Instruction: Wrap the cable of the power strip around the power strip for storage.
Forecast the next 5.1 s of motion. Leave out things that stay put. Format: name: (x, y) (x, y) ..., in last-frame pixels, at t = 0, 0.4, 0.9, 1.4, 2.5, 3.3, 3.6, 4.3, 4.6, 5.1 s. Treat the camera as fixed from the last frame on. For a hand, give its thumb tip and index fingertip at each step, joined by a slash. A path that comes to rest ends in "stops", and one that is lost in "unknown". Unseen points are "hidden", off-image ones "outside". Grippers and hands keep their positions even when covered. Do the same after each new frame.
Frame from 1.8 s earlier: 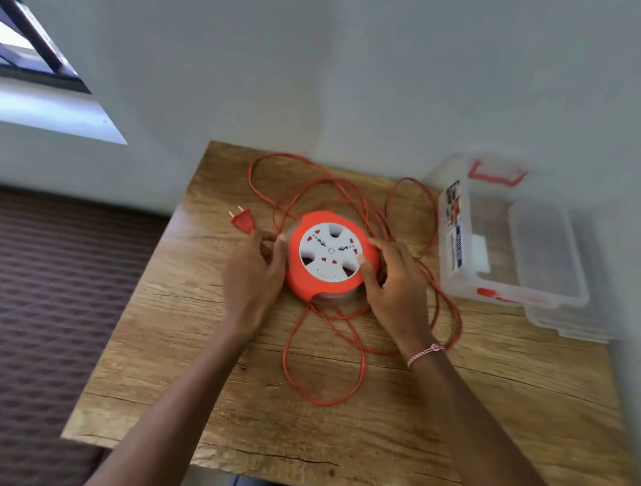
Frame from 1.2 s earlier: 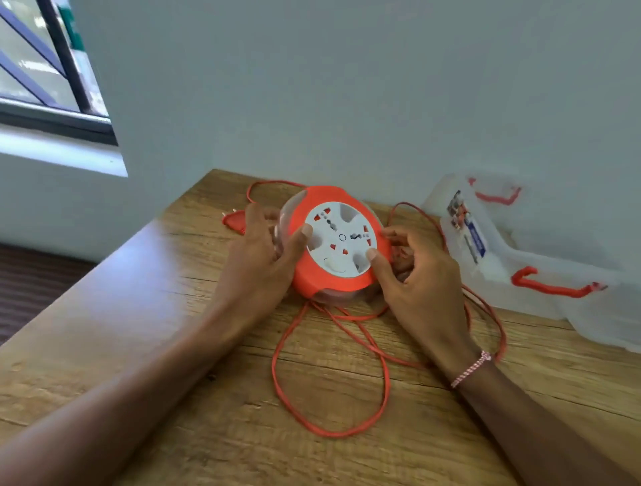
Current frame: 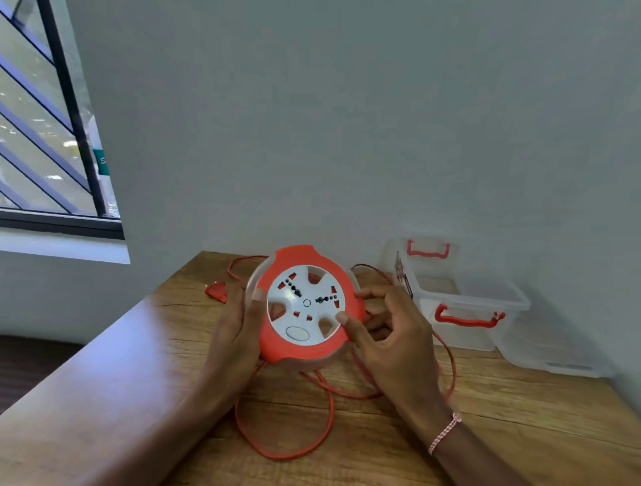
orange and white power strip reel with cable: (306, 306) (297, 319) (304, 338) (308, 316) (291, 323) (294, 304) (294, 321) (309, 327) (304, 322) (307, 316)
left hand: (259, 287)/(269, 272) (257, 287)/(271, 269) (275, 273)/(291, 278) (274, 262)/(291, 270) (260, 254)/(280, 267) (262, 258)/(277, 253) (273, 260)/(289, 255) (280, 270)/(292, 260) (273, 266)/(284, 255) (276, 269)/(280, 251)
right hand: (341, 312)/(362, 289) (340, 317)/(362, 295) (332, 328)/(325, 291) (322, 318)/(299, 280) (332, 284)/(345, 260) (351, 271)/(373, 261) (326, 321)/(307, 281) (296, 301)/(330, 269) (326, 301)/(331, 267) (327, 324)/(305, 282)

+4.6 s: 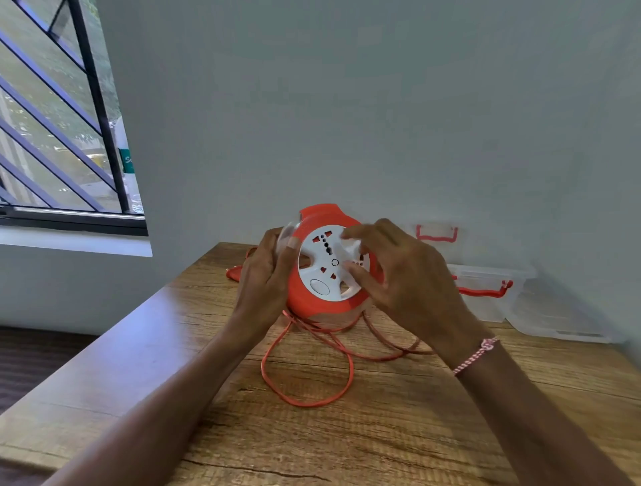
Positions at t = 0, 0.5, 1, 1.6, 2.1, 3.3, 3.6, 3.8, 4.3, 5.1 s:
orange and white power strip reel with cable: (330, 263) (330, 266) (333, 263) (307, 246) (308, 248) (327, 256) (327, 254) (325, 256) (330, 255) (331, 263)
left hand: (295, 234)/(303, 227) (297, 239)/(298, 227) (298, 241)/(298, 219) (264, 231)/(271, 232) (266, 232)/(275, 238) (293, 235)/(295, 229) (292, 233)/(300, 231) (289, 233)/(296, 229) (297, 232)/(305, 227) (296, 236)/(298, 236)
right hand: (344, 266)/(347, 236) (344, 292)/(323, 252) (321, 249)/(352, 248) (329, 310)/(322, 293) (360, 353)/(344, 345) (310, 272)/(328, 233) (316, 253)/(343, 230) (331, 275)/(312, 241) (309, 247)/(346, 232) (315, 279)/(332, 239)

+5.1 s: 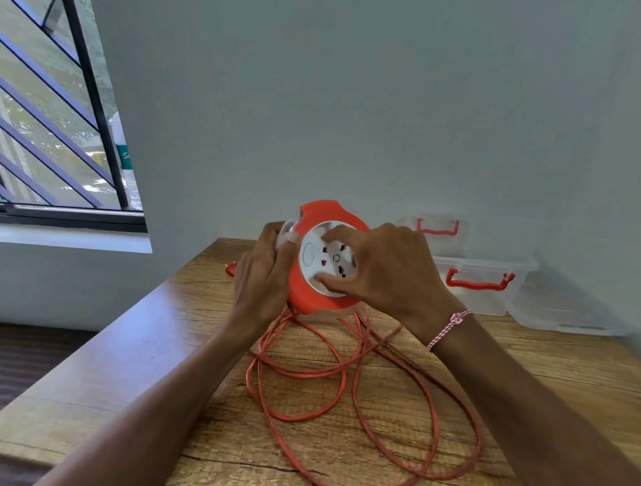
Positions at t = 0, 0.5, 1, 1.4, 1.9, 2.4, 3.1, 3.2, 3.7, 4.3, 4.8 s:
right hand: (312, 273)/(330, 233) (334, 268)/(313, 227) (340, 277)/(316, 248) (315, 246)/(351, 233) (335, 280)/(312, 242) (327, 263)/(344, 234) (319, 248)/(354, 245) (321, 251)/(352, 239) (335, 281)/(316, 245) (331, 267)/(330, 232) (315, 247)/(350, 226)

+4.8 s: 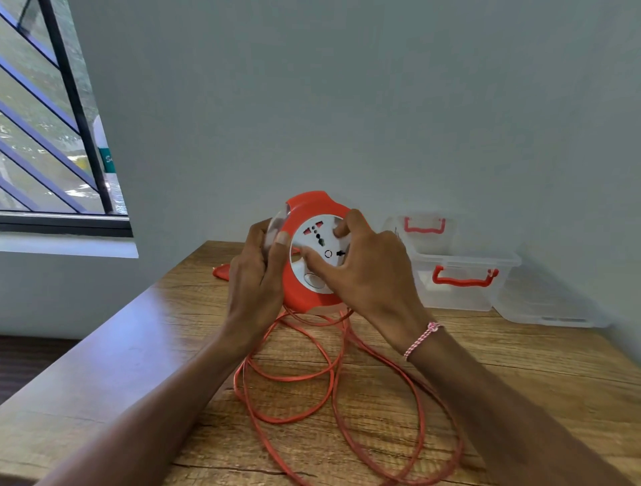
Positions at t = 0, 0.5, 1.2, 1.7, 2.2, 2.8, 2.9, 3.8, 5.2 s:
orange and white power strip reel with cable: (319, 252) (313, 250) (317, 254) (320, 259) (326, 259) (321, 262) (326, 261) (320, 268) (314, 266)
left hand: (283, 230)/(288, 222) (276, 227)/(282, 221) (279, 231)/(283, 226) (285, 232)/(292, 226) (290, 234)/(295, 229) (288, 234)/(295, 235) (290, 233)/(298, 234) (288, 235)/(295, 237) (287, 234)/(294, 239)
right hand: (300, 248)/(336, 226) (335, 276)/(297, 238) (314, 263)/(325, 229) (319, 282)/(307, 240) (307, 255)/(341, 234) (312, 280)/(319, 234) (304, 266)/(335, 233) (328, 289)/(300, 256) (322, 286)/(294, 249)

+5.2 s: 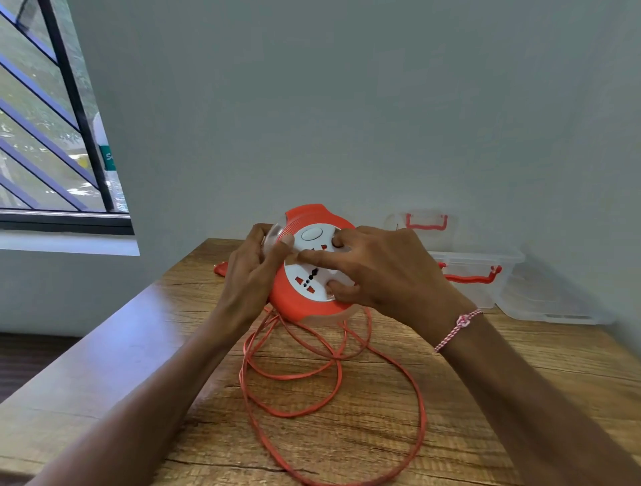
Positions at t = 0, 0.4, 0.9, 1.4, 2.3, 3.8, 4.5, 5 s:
left hand: (288, 231)/(295, 236) (290, 231)/(291, 243) (281, 224)/(296, 220) (282, 226)/(296, 229) (274, 223)/(284, 230) (288, 227)/(297, 233) (280, 229)/(290, 234) (287, 237)/(300, 237)
right hand: (323, 283)/(295, 246) (310, 276)/(312, 229) (314, 259)/(330, 225) (314, 286)/(301, 240) (324, 275)/(293, 244) (305, 282)/(316, 237) (327, 280)/(304, 245) (308, 292)/(311, 248)

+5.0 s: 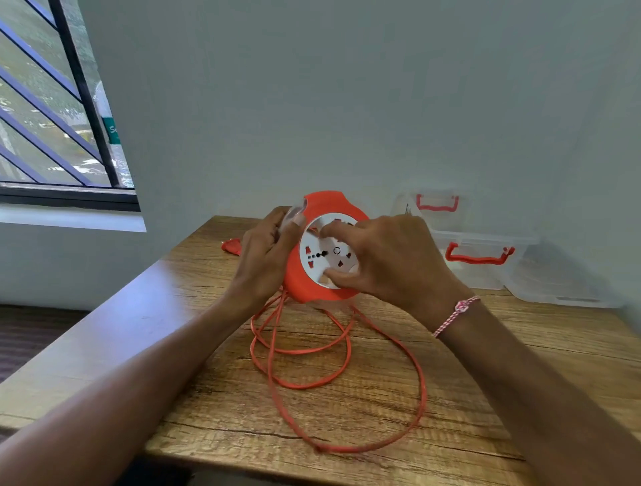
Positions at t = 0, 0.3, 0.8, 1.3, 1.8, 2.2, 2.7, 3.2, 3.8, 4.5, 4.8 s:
orange and white power strip reel with cable: (329, 248) (332, 245) (326, 242) (333, 238) (329, 238) (335, 236) (327, 242) (331, 237) (323, 226) (328, 227) (329, 234)
left hand: (298, 212)/(312, 214) (299, 210)/(311, 211) (293, 206)/(305, 212) (298, 205)/(310, 208) (296, 202)/(307, 206) (298, 205)/(306, 200) (297, 206)/(308, 210) (298, 204)/(307, 199) (289, 197)/(296, 197) (291, 200)/(297, 196) (293, 202)/(301, 200)
right hand: (319, 269)/(323, 224) (313, 238)/(352, 225) (338, 259)/(311, 231) (319, 229)/(352, 218) (334, 260)/(317, 219) (316, 229)/(354, 215) (336, 263)/(316, 224) (311, 244)/(342, 208) (335, 252)/(317, 213) (321, 239)/(337, 201) (341, 257)/(315, 220)

